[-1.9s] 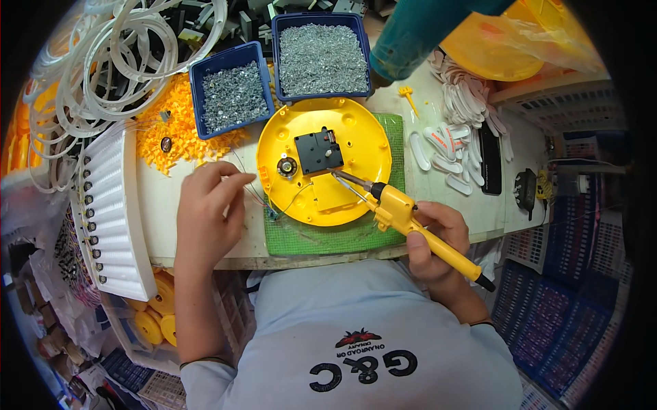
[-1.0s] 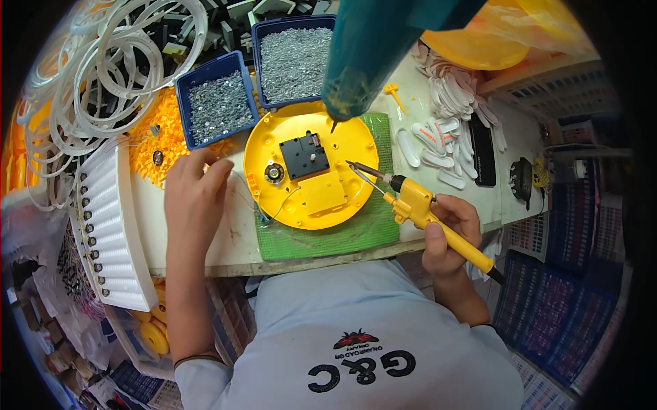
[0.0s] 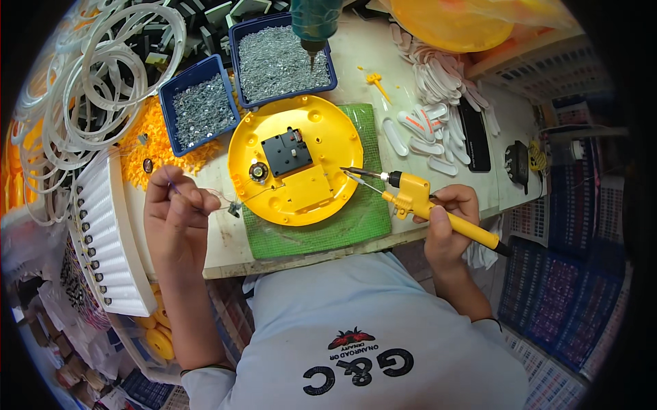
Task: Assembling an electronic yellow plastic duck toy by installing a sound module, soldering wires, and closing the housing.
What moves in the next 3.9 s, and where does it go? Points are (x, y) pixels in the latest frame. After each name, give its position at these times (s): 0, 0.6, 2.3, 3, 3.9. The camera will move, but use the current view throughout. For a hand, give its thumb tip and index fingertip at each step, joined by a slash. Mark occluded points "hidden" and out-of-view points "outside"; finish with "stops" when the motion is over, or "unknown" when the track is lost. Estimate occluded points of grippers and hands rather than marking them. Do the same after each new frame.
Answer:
yellow soldering iron with solder feeder: (419, 201) (417, 204) (404, 226) (416, 216) (406, 224)
small switch with thin wires: (234, 209) (225, 197) (230, 201) stops
left hand: (176, 198)/(174, 175) (305, 209)/(307, 198) (316, 201)/(315, 195) stops
right hand: (433, 206)/(438, 182) (429, 210)/(434, 188) (406, 237)/(419, 218) (420, 229)/(433, 200) (409, 234)/(416, 208)

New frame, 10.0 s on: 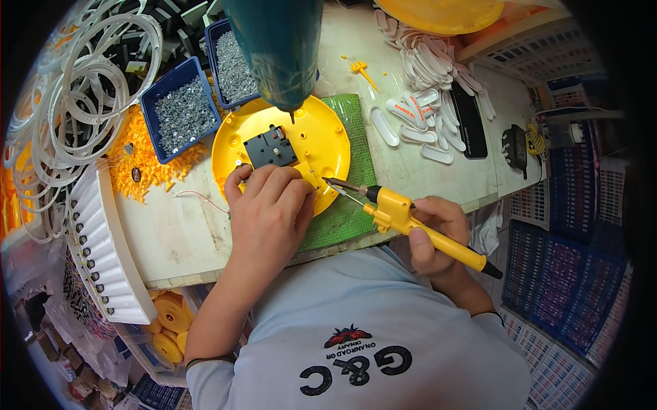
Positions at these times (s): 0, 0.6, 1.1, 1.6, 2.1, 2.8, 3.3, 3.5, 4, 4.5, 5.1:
yellow soldering iron with solder feeder: (404, 216) (407, 213) (406, 208) (382, 136) (363, 124) (371, 166) (394, 151) (381, 154) (365, 165) (411, 175) (392, 194)
round yellow toy housing with black module: hidden (281, 155) (278, 155) (283, 161) (280, 155) (297, 201) (291, 207) stops
small switch with thin wires: hidden (224, 211) (219, 208) (236, 223) (236, 223) (226, 245) (293, 205) (322, 203) (300, 201) (285, 209) (285, 196)
right hand: (408, 231)/(416, 203) (412, 229)/(422, 199) (411, 223)/(421, 193) (370, 162)/(387, 110) (343, 147)/(341, 116) (367, 198)/(356, 181) (348, 205)/(368, 172) (336, 207)/(355, 169) (342, 209)/(342, 175) (420, 182)/(420, 148) (409, 202)/(392, 181)

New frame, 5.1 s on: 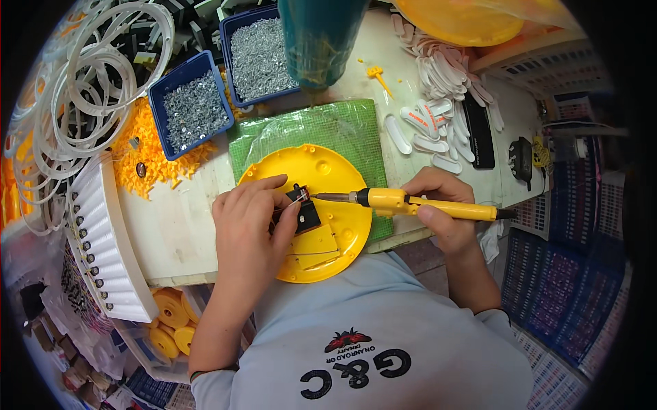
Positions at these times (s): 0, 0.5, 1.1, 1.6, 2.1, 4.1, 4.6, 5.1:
small switch with thin wires: (298, 200) (299, 200) (299, 202) (299, 201) (284, 194) (294, 192) stops
left hand: (288, 208)/(281, 207) (291, 209)/(282, 207) (290, 210)/(281, 208) (291, 210)/(282, 208) (276, 205)/(271, 191) (288, 198)/(280, 199) (288, 198)/(280, 199) unknown
right hand: (421, 212)/(405, 190) (415, 213)/(400, 192) (413, 213)/(397, 193) (423, 207)/(408, 183) (421, 207)/(407, 183) (407, 217)/(397, 196) (410, 212)/(400, 192) unknown

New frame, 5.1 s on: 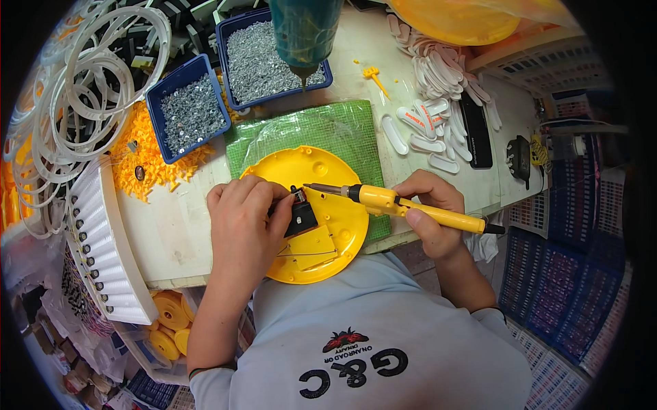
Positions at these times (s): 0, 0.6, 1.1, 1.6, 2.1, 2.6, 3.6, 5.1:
yellow soldering iron with solder feeder: (396, 205) (396, 205) (399, 201) (400, 201) (403, 199) (551, 208) (556, 193) (556, 193)
round yellow toy housing with black module: (301, 214) (301, 215) (301, 215) (301, 215) (302, 213) (308, 204) (317, 195) (283, 201)
small switch with thin wires: (292, 193) (292, 193) (292, 193) (292, 193) (291, 193) (279, 204) (246, 235) (232, 236)

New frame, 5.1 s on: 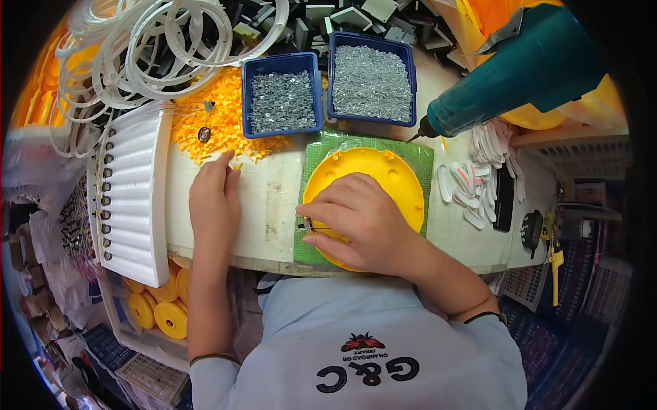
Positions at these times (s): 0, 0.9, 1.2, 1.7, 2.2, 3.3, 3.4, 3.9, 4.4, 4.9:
small switch with thin wires: (307, 224) (311, 223) (314, 219) (310, 220) (310, 213) (310, 212) (310, 213) (308, 214) (311, 212) hidden
left hand: (235, 172)/(233, 162) (304, 222)/(301, 217) (304, 221)/(305, 203) (301, 222)/(299, 204) (298, 208)/(297, 208) (300, 206)/(300, 218) (296, 205)/(300, 213) (301, 205)/(303, 194) (302, 210)/(299, 187) (298, 215)/(323, 202)
right hand: (313, 240)/(305, 212) (316, 234)/(312, 216) (318, 233)/(313, 204) (318, 236)/(315, 214) (320, 224)/(318, 204) unknown

